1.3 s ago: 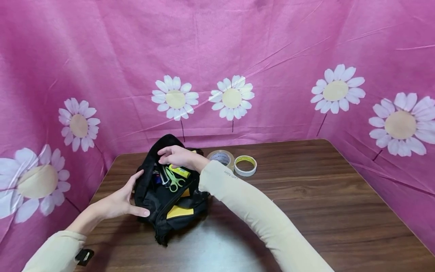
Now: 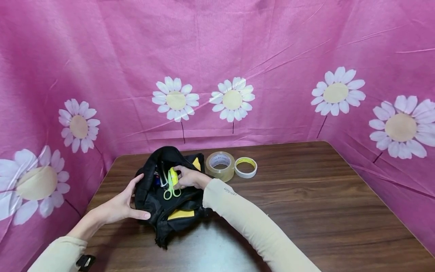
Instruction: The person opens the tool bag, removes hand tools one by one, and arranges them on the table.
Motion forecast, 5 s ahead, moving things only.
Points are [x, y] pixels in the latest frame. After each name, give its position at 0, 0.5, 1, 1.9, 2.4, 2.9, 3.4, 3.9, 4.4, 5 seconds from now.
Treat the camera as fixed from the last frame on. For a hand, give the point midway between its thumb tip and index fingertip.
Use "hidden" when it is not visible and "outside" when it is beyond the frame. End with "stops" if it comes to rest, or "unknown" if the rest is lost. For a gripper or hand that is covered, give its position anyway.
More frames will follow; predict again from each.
yellow glue stick: [174, 177] [174, 177] [172, 178] [163, 177] [197, 157] [242, 151] [267, 155] [265, 163] [262, 164] [260, 165]
left hand: [147, 194] [148, 194] [148, 194] [148, 194] [149, 194] [148, 194] [148, 194] [141, 190] stops
right hand: [174, 180] [174, 178] [173, 180] [166, 177] [202, 157] [248, 149] [275, 155] [273, 164] stops

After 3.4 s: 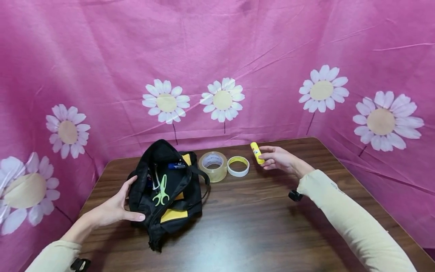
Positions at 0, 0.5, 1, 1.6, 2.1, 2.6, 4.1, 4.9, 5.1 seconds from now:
yellow glue stick: [258, 153] [256, 161] [254, 163] stops
left hand: [141, 196] [134, 192] stops
right hand: [265, 153] [264, 161] [262, 163] [262, 162] [259, 162] [251, 151] [162, 167] [173, 167] [175, 168]

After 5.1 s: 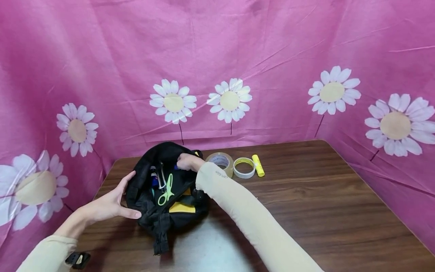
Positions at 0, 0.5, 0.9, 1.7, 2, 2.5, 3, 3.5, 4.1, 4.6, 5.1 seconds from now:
blue glue stick with white base: [177, 167] [179, 177] [178, 178] [176, 181] [175, 178] [176, 171] [217, 160] [264, 157] [272, 162] stops
left hand: [137, 192] [138, 191] [139, 192] [140, 192] [140, 192] [142, 193] [142, 194] [144, 195] stops

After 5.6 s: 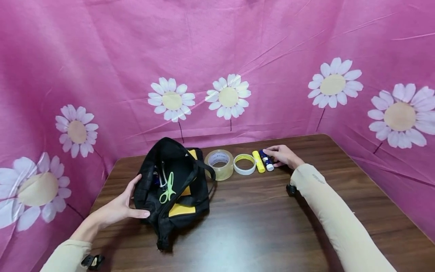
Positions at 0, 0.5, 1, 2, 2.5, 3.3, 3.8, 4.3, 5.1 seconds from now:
right hand: [270, 151] [271, 150] [272, 147] [204, 137] [165, 156] [161, 166] [163, 179] [166, 181] [165, 185]

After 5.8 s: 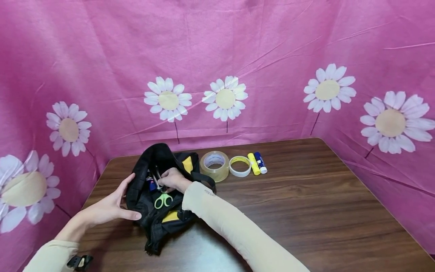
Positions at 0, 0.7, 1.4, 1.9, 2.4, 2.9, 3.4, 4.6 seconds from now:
black and white utility knife: [156, 178] [156, 181] [152, 182] [160, 174] [178, 163] [215, 142] [252, 139] [275, 158]
right hand: [161, 183] [162, 186] [157, 190] [164, 175] [183, 164] [221, 142] [261, 139] [282, 160]

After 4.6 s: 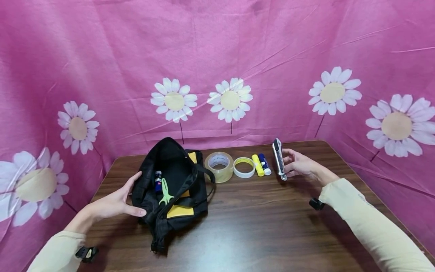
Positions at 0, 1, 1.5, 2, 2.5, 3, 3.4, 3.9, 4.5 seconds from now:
right hand: [287, 162] [288, 165] [288, 164] [287, 164] [286, 165] [287, 149] [247, 131] [188, 144] [157, 168]

